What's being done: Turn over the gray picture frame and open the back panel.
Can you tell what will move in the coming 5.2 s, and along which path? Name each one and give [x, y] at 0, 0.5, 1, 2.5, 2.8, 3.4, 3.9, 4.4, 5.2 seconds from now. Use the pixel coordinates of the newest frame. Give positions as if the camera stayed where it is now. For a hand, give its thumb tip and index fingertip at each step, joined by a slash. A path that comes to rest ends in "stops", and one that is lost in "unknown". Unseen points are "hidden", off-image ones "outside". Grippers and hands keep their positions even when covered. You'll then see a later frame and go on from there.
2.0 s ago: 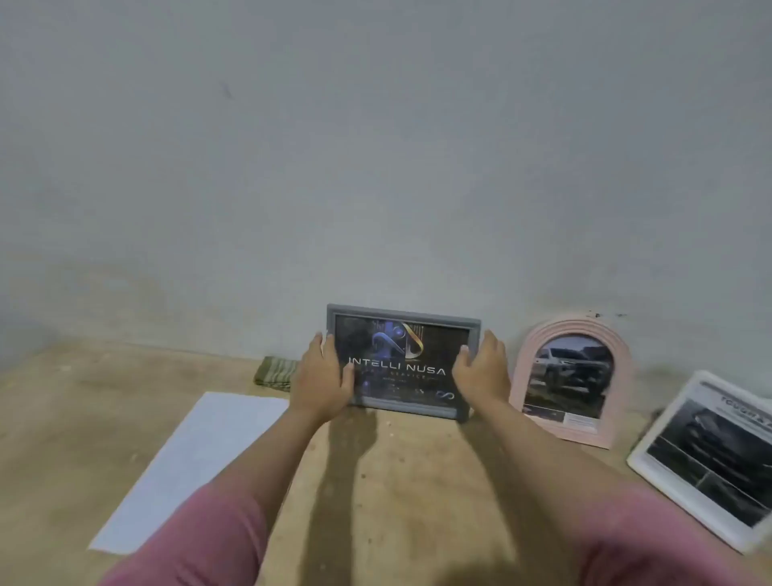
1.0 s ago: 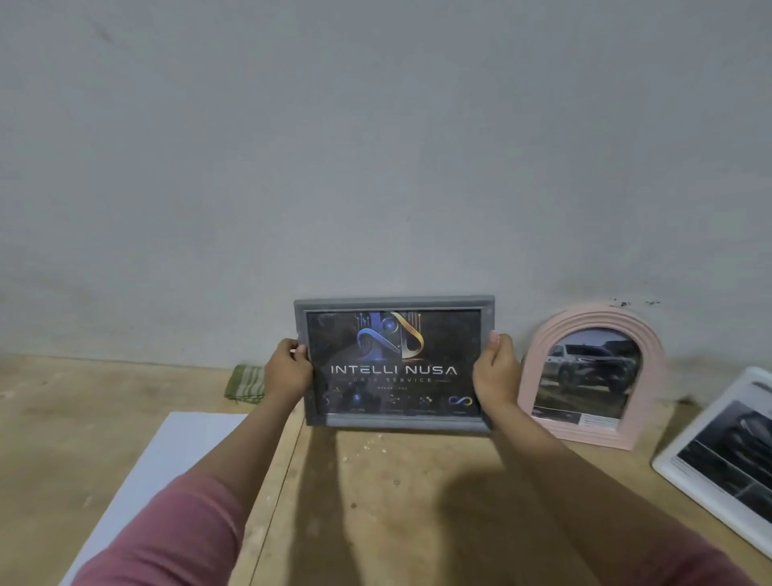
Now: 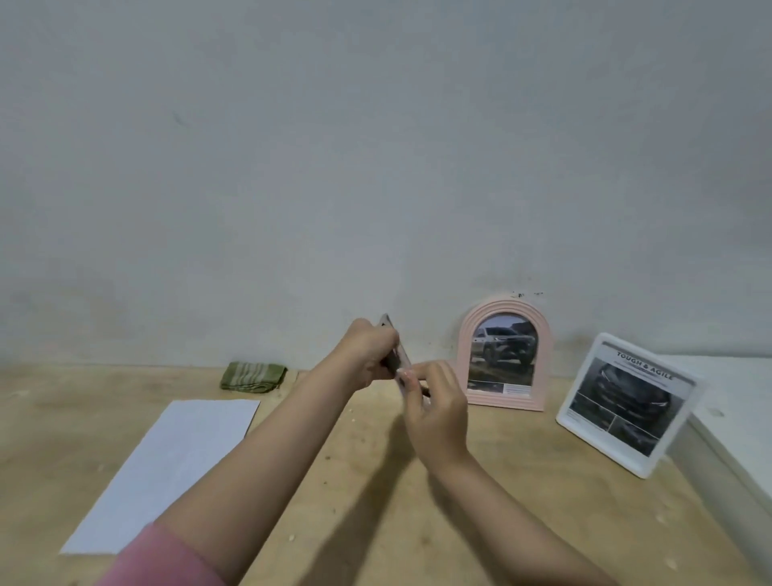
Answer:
gray picture frame: [399, 356] [436, 425] [469, 446] [470, 513] [468, 512] [473, 514] [474, 515] [478, 516] [486, 522]
brown back panel: hidden [436, 425] [469, 446] [470, 513] [468, 512] [473, 514] [474, 515] [478, 516] [485, 525]
left hand: [393, 348]/[395, 343] [369, 369]/[388, 359] [373, 469]/[381, 467] [424, 581]/[372, 512] [423, 582]/[374, 515] [424, 585]/[375, 516] outside/[374, 516] [426, 579]/[376, 513] [427, 583]/[380, 511]
right hand: [408, 367]/[408, 381] [497, 352]/[488, 371] [544, 406]/[538, 424] [371, 502]/[382, 467] [368, 506]/[382, 473] [377, 505]/[381, 471] [379, 524]/[383, 470] [409, 491]/[408, 451] [423, 491]/[426, 449]

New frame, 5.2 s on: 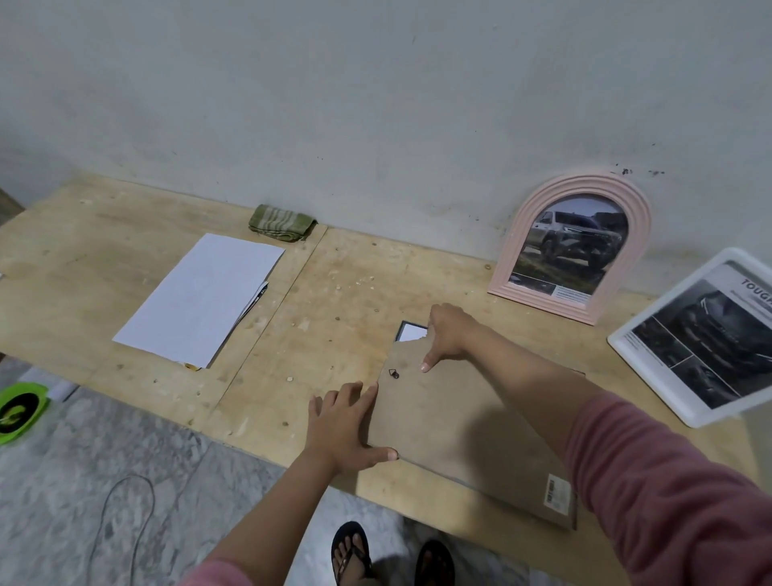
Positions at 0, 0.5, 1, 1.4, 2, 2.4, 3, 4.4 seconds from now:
gray picture frame: [476, 419] [480, 424] [481, 417] [490, 422] [485, 429] [486, 433] [480, 443] [471, 434]
brown back panel: [476, 419] [479, 419] [470, 415] [474, 421] [471, 424] [473, 425] [469, 424] [464, 405]
left hand: [398, 452]/[374, 378] [396, 455]/[374, 381] [418, 364]/[397, 338] [405, 356]/[401, 353] [393, 356]/[388, 359] [396, 355]/[396, 358] [381, 387]/[380, 374] [377, 373]/[377, 354]
right hand: [421, 373]/[437, 335] [461, 344]/[477, 343] [572, 422]/[570, 412] [583, 438]/[581, 414] [576, 435]/[575, 412] [576, 434]/[574, 406] [555, 431]/[573, 414] [559, 419]/[566, 418]

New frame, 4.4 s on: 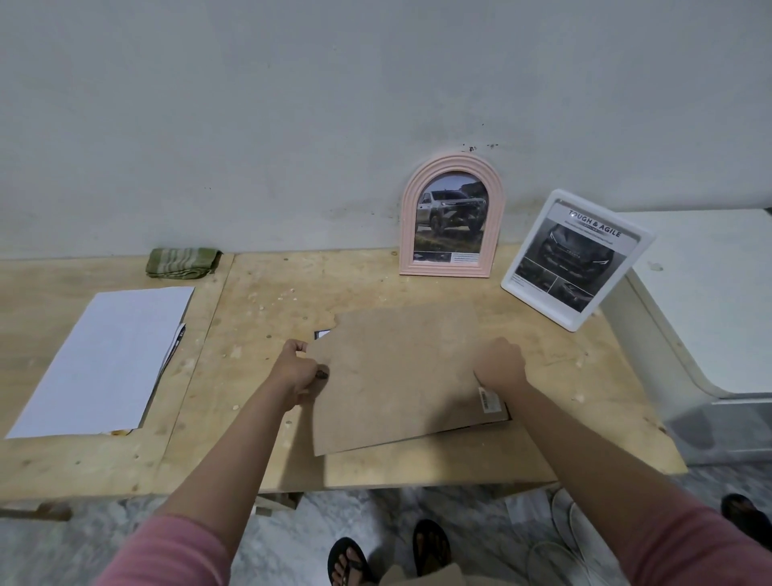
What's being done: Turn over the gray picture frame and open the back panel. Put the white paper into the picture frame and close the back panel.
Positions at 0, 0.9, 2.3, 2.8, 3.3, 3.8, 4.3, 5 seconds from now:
brown back panel: [404, 373] [557, 367] [550, 394] stops
Intelli Nusa print with white back: hidden [392, 379] [392, 379] [392, 379] [357, 371] [347, 366] [348, 367] [357, 350]
left hand: [320, 371]/[315, 354] [460, 364]/[455, 367] [500, 400]/[478, 382] [425, 381]/[417, 366] [314, 368]/[284, 340] [315, 377]/[294, 336] [312, 379]/[297, 317] [309, 318]/[304, 315]
right hand: [481, 358]/[486, 355] [672, 363]/[678, 341] [629, 417]/[626, 416] [513, 371]/[508, 348] [403, 349]/[421, 322] [406, 364]/[423, 327] [403, 366]/[421, 318] [426, 316]/[423, 307]

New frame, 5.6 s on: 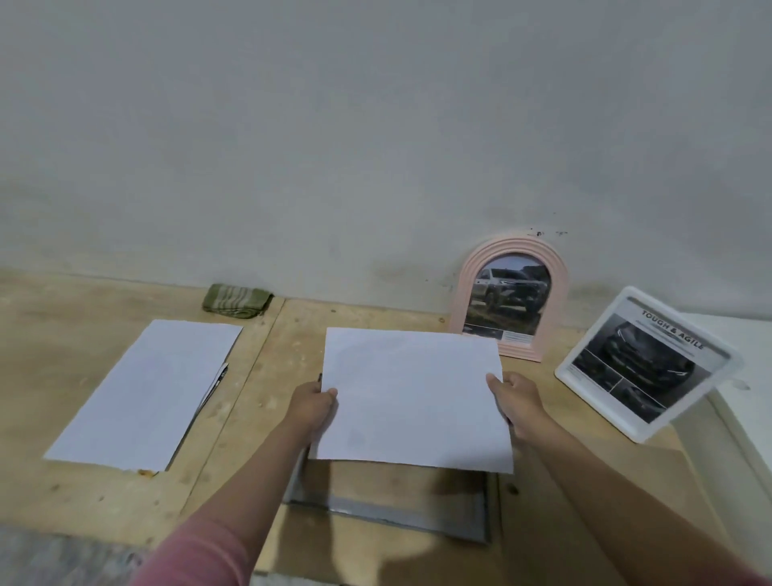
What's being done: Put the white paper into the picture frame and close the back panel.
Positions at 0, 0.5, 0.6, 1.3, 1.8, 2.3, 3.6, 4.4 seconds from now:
Intelli Nusa print with white back: [413, 399] [258, 376] [206, 379] [17, 409] [14, 402] [47, 387] stops
white paper sheet: [148, 391] [148, 391] [148, 391] [148, 391] [148, 391] [147, 395] [151, 379] [362, 417]
left hand: [332, 393]/[338, 399] [174, 418]/[148, 433] [114, 440]/[90, 448] outside outside [106, 438]/[49, 481] [70, 438]/[85, 450] [287, 400]/[294, 393]
right hand: [489, 373]/[488, 381] [333, 331]/[330, 330] [283, 325]/[281, 324] [89, 337]/[90, 329] [107, 337]/[108, 333] [193, 340]/[206, 328] [212, 306]/[217, 307] [469, 422]/[466, 426]

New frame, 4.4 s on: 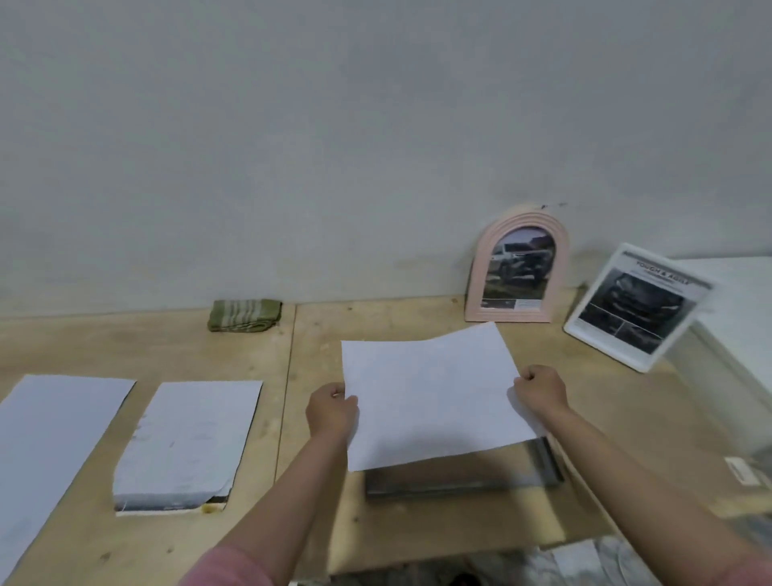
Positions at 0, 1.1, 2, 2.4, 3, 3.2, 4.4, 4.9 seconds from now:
brown back panel: [645, 435] [645, 435] [645, 435] [645, 435] [631, 438] [633, 439] [564, 436] [465, 424]
white paper sheet: [434, 399] [489, 414] [492, 409] [522, 419] [691, 461] stops
left hand: [349, 400]/[353, 392] [383, 443]/[382, 427] [432, 479]/[394, 408] [476, 461]/[445, 408] [610, 446]/[579, 438] [607, 451]/[571, 445] [490, 453]/[481, 451] [404, 444]/[400, 433]
right hand: [526, 383]/[532, 386] [525, 434]/[518, 417] [492, 424]/[504, 394] [530, 416]/[542, 401] [694, 434]/[704, 420] [699, 443]/[710, 430] [654, 435]/[646, 436] [550, 427]/[541, 421]

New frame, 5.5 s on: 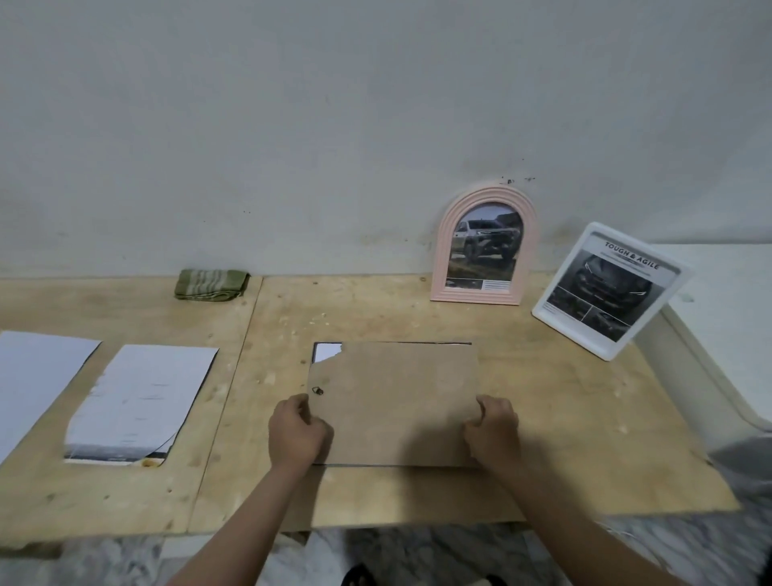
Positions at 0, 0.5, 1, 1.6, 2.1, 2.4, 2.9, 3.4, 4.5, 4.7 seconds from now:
left hand: [317, 423]/[308, 399] [323, 433]/[314, 419] [309, 446]/[300, 443] [309, 454]/[296, 458] [306, 448]/[293, 456] [312, 450]/[296, 443] [362, 435]/[347, 392] [370, 438]/[377, 401] [403, 382]/[389, 346] [403, 384]/[390, 351]
right hand: [473, 431]/[480, 405] [479, 437]/[488, 409] [487, 458]/[496, 445] [477, 444]/[492, 444] [469, 443]/[484, 442] [472, 429]/[483, 442] [475, 436]/[492, 435] [426, 432]/[439, 408] [420, 384]/[442, 358] [413, 379]/[422, 350]

